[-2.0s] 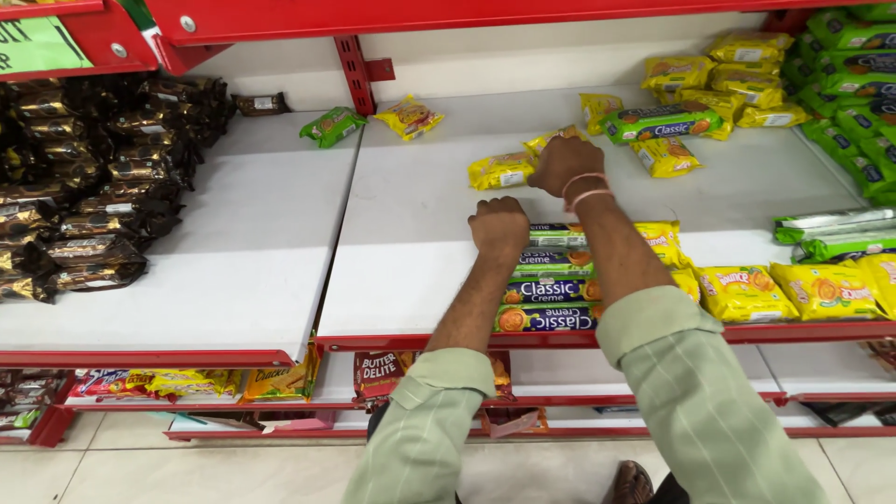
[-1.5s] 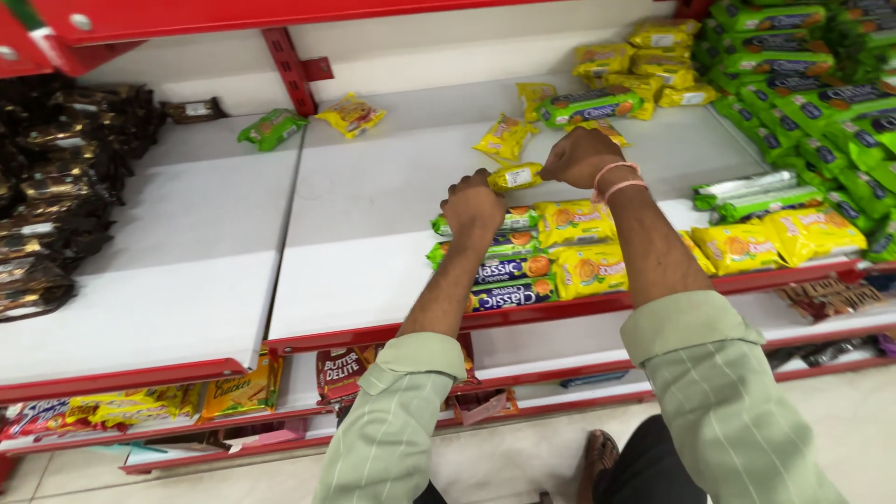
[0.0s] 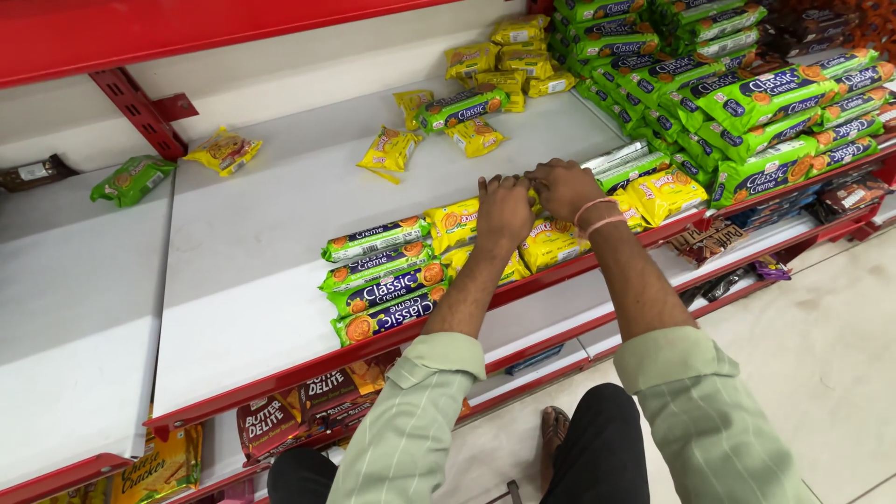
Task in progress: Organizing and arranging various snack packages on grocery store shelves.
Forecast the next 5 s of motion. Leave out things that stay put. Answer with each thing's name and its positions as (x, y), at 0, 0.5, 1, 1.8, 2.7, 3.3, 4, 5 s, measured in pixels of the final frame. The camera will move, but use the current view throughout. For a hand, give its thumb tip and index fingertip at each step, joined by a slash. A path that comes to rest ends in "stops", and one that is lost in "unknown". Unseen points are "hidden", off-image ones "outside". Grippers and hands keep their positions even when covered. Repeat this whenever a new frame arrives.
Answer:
yellow Bounce biscuit packet: (539, 195) (537, 197) (532, 201) (522, 198) stops
left hand: (529, 201)/(526, 181) (527, 192)/(522, 185) (518, 200)/(516, 190) (513, 199)/(510, 189) (387, 201)/(378, 191) (387, 209)/(378, 195) (388, 199)/(380, 196) (363, 152)/(346, 164)
right hand: (536, 185)/(528, 176) (534, 189)/(532, 185) (528, 191)/(531, 185) (517, 187)/(523, 182) (408, 201)/(406, 174) (386, 191)/(384, 170) (391, 189)/(388, 173) (387, 198)/(385, 177)

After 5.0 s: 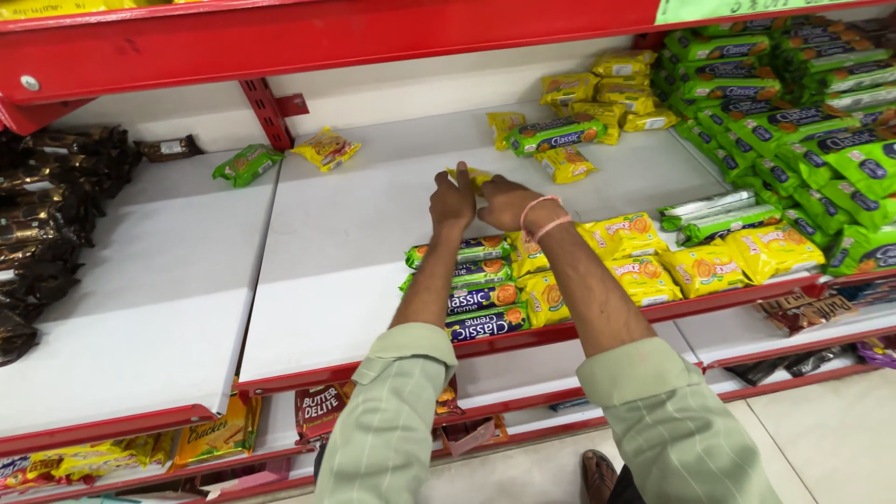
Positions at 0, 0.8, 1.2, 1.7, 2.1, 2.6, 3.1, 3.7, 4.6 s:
yellow Bounce biscuit packet: (473, 179) (536, 217) (558, 266) (558, 283) (558, 285) (550, 286) (550, 286) (550, 287) (560, 272)
left hand: (464, 165)/(443, 174) (524, 200)/(485, 187) (540, 259)/(539, 231) (553, 303)/(550, 268) (552, 310)/(551, 272) (553, 312)/(545, 270) (552, 313)/(546, 272) (554, 315)/(548, 273) (466, 270)/(465, 239)
right hand: (481, 213)/(480, 192) (548, 247)/(545, 205) (568, 293)/(565, 258) (566, 307)/(561, 269) (554, 297)/(562, 269) (553, 282)/(548, 255) (553, 282)/(550, 253) (554, 284)/(552, 254) (500, 302)/(501, 261)

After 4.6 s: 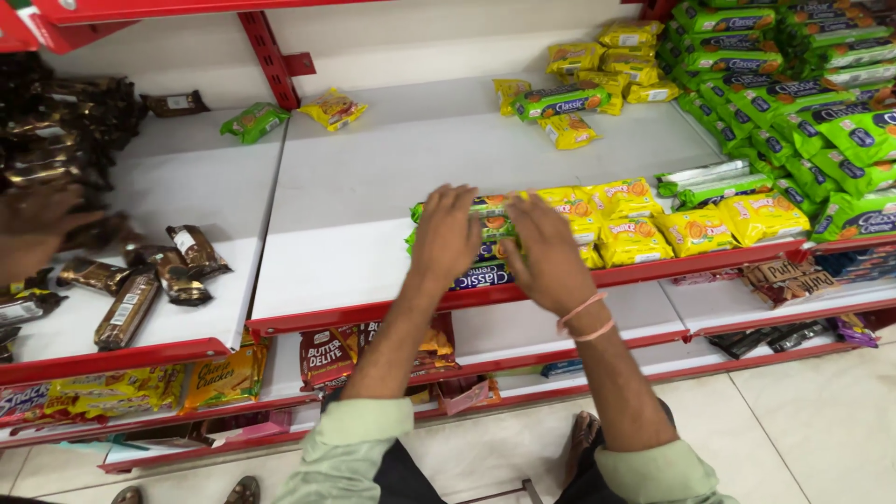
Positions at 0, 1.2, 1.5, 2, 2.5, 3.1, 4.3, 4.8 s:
green Classic Creme biscuit roll: (469, 207) (386, 213) (349, 230) (338, 259) (359, 288) (378, 295) (352, 296) (352, 296)
left hand: (472, 217)/(472, 188) (364, 223)/(366, 206) (325, 241)/(328, 225) (319, 278)/(316, 255) (337, 303)/(337, 279) (363, 293)/(360, 286) (558, 253)/(562, 212) (572, 251)/(561, 208)
right hand: (505, 244)/(507, 204) (412, 222)/(410, 201) (368, 235)/(363, 214) (356, 260)/(354, 251) (375, 290)/(369, 278) (394, 300)/(387, 279) (577, 253)/(576, 216) (585, 248)/(575, 213)

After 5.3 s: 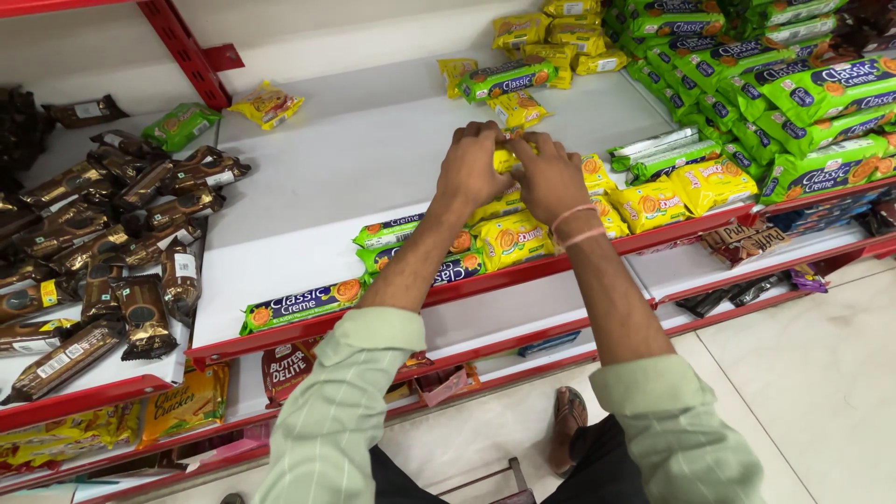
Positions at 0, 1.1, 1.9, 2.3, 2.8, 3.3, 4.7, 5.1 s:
yellow Bounce biscuit packet: (507, 154) (489, 154) (481, 150) (480, 149) (477, 162) (477, 162) (477, 162) (462, 166)
green Classic Creme biscuit roll: (403, 228) (403, 228) (403, 228) (403, 228) (417, 229) (416, 216) (427, 226) (413, 230)
left hand: (516, 174)/(498, 137) (485, 170)/(481, 147) (487, 169)/(480, 163) (485, 169)/(477, 164) (406, 215)/(405, 213) (401, 225)/(402, 210) (406, 219)/(409, 218) (445, 188)/(447, 161)
right hand: (517, 175)/(508, 145) (500, 173)/(490, 143) (501, 172)/(488, 153) (496, 175)/(487, 153) (432, 222)/(430, 217) (431, 212)/(418, 200) (425, 228)/(424, 217) (471, 174)/(472, 155)

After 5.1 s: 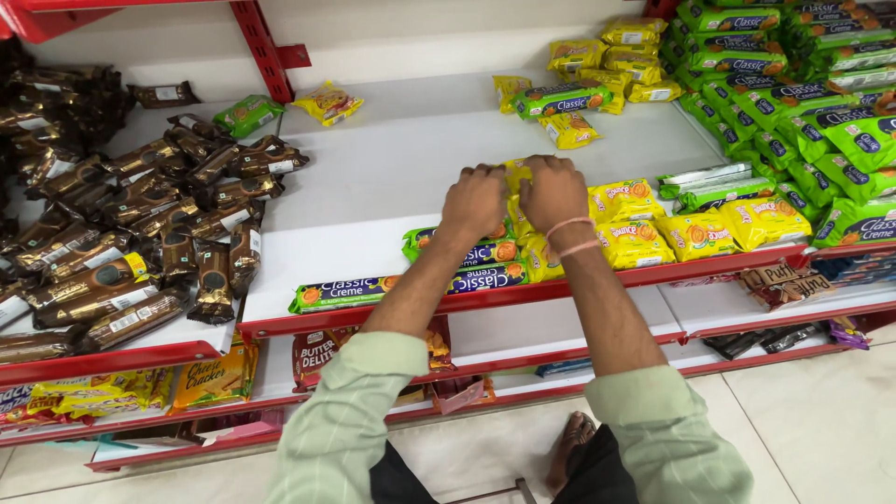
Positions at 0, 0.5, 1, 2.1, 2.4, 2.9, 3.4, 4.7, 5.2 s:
yellow Bounce biscuit packet: (517, 175) (522, 167) (522, 161) (732, 207) (743, 218) (735, 213) (737, 214) (719, 217) (719, 217)
left hand: (497, 195)/(501, 170) (507, 191)/(516, 177) (508, 191)/(519, 167) (690, 227)/(718, 199) (702, 237)/(729, 213) (699, 233)/(723, 204) (706, 243)/(735, 203) (456, 247)/(457, 213) (448, 260)/(442, 226)
right hand: (524, 183)/(527, 165) (519, 183)/(523, 169) (516, 180)/(542, 150) (701, 218)/(746, 193) (712, 230)/(753, 204) (714, 223)/(738, 196) (720, 227)/(749, 189) (466, 237)/(460, 205) (447, 245)/(454, 233)

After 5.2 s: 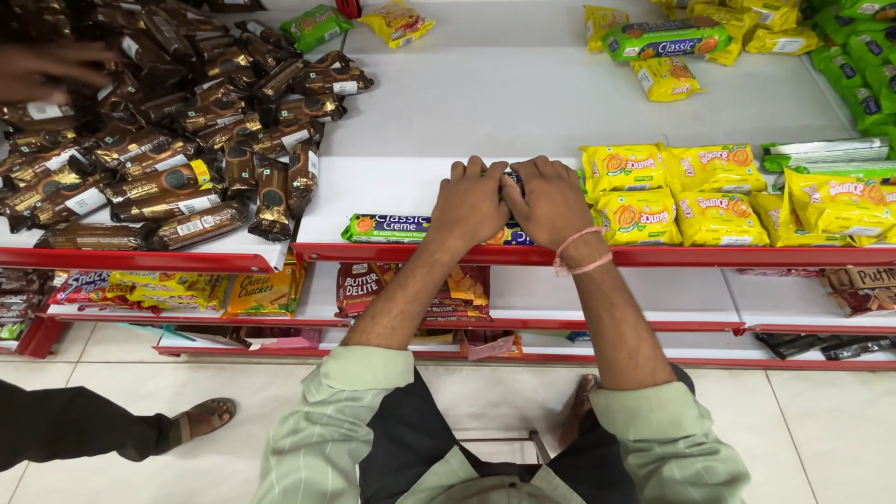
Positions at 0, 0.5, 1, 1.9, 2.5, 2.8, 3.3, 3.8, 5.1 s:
green Classic Creme biscuit roll: (406, 228) (406, 228) (406, 228) (382, 214) (433, 141) (474, 129) (513, 137) (524, 157) (518, 159)
left hand: (503, 202)/(500, 165) (501, 199)/(489, 176) (492, 204)/(489, 166) (359, 227)/(365, 200) (426, 150)/(426, 135) (468, 138)/(470, 119) (507, 149)/(511, 138) (505, 158)/(514, 148) (517, 175)/(503, 142)
right hand: (505, 185)/(513, 174) (503, 186)/(509, 175) (497, 188)/(505, 176) (414, 214)/(381, 204) (447, 129)/(435, 131) (492, 120)/(476, 118) (528, 142)/(516, 132) (533, 162)/(522, 150) (523, 175)/(527, 146)

